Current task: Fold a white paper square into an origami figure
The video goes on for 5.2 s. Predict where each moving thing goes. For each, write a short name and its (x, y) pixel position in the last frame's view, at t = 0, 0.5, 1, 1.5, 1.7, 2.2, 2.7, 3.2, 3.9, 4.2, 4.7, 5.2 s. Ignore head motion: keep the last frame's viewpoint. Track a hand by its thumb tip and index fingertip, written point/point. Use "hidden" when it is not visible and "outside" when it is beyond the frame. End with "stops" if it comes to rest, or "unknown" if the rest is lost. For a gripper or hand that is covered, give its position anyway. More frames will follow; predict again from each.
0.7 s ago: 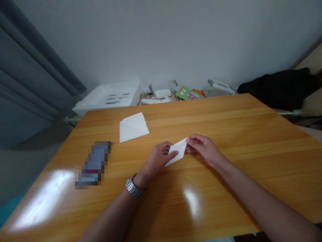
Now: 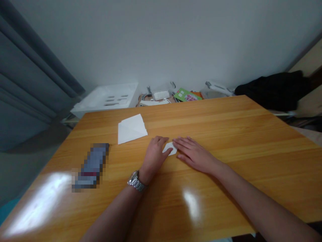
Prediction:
left hand: (170, 147)/(169, 140) (174, 165)/(173, 150) (171, 165)/(171, 150) (158, 172)/(157, 155) (158, 170)/(157, 153) (167, 167)/(170, 152) (169, 165)/(171, 151) (172, 163)/(175, 150) (169, 156)/(171, 149) (170, 156)/(171, 152) (169, 154)/(169, 153) (168, 151)/(167, 151)
right hand: (179, 156)/(172, 144) (176, 157)/(172, 144) (172, 161)/(168, 143) unknown

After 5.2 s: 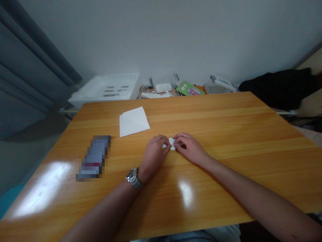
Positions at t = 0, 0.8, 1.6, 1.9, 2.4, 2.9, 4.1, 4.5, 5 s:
left hand: (170, 145)/(170, 145) (170, 145)/(170, 144) (167, 145)/(172, 140) (166, 145)/(171, 139) (165, 145)/(171, 139) (168, 150)/(174, 143) (169, 152)/(172, 143) (168, 151)/(169, 141) (166, 150)/(171, 141)
right hand: (176, 144)/(175, 146) (175, 143)/(173, 144) (174, 143)/(174, 137) (175, 143)/(175, 137) (179, 143)/(177, 137) (180, 143)/(176, 141) (178, 147)/(173, 144) (178, 149)/(172, 146) (179, 148)/(171, 142)

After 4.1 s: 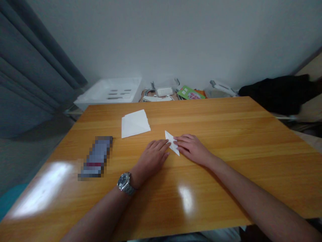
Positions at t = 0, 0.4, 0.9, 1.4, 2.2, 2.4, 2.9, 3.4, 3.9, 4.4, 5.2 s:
left hand: (169, 153)/(172, 144) (168, 152)/(169, 143) (166, 151)/(171, 143) (168, 152)/(172, 146) (172, 152)/(173, 148) (172, 151)/(173, 148) (172, 150)/(173, 150) (171, 147)/(170, 147) (172, 149)/(173, 149) (172, 149)/(172, 149) (170, 147)/(171, 146)

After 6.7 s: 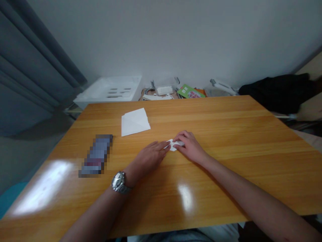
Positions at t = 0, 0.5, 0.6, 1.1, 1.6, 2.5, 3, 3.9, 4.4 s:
right hand: (175, 145)/(174, 142) (179, 144)/(175, 141) (179, 144)/(175, 141) (179, 145)/(174, 143) (179, 146)/(173, 144) (177, 153)/(173, 147) (178, 149)/(173, 144) (177, 149)/(172, 146) (177, 149)/(174, 149)

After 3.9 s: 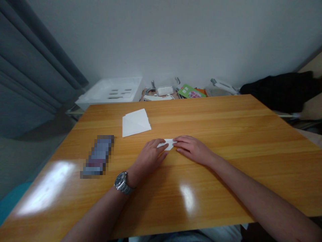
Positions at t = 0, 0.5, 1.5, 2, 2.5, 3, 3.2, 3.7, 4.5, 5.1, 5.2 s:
right hand: (178, 150)/(173, 147) (178, 149)/(175, 149) (178, 151)/(176, 151) (178, 151)/(176, 149) (177, 148)/(176, 148) (181, 141)/(180, 144) (181, 142)/(180, 143) (180, 145)/(177, 143) (177, 151)/(174, 152) (176, 149)/(176, 152) (176, 148)/(175, 151)

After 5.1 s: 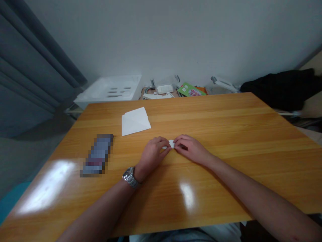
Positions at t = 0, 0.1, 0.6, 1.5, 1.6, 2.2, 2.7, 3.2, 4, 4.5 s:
left hand: (170, 148)/(170, 148) (169, 147)/(170, 148) (169, 146)/(170, 146) (168, 150)/(172, 144) (167, 151)/(172, 145) (163, 151)/(167, 145) (166, 152)/(172, 144) (163, 150)/(168, 146) (171, 154)/(173, 143) (170, 152)/(172, 143)
right hand: (176, 147)/(175, 150) (176, 147)/(175, 149) (175, 146)/(173, 147) (177, 151)/(173, 143) (178, 151)/(173, 143) (179, 156)/(174, 142) (181, 154)/(174, 143) (184, 156)/(178, 142) (180, 160)/(174, 146) (182, 153)/(174, 146)

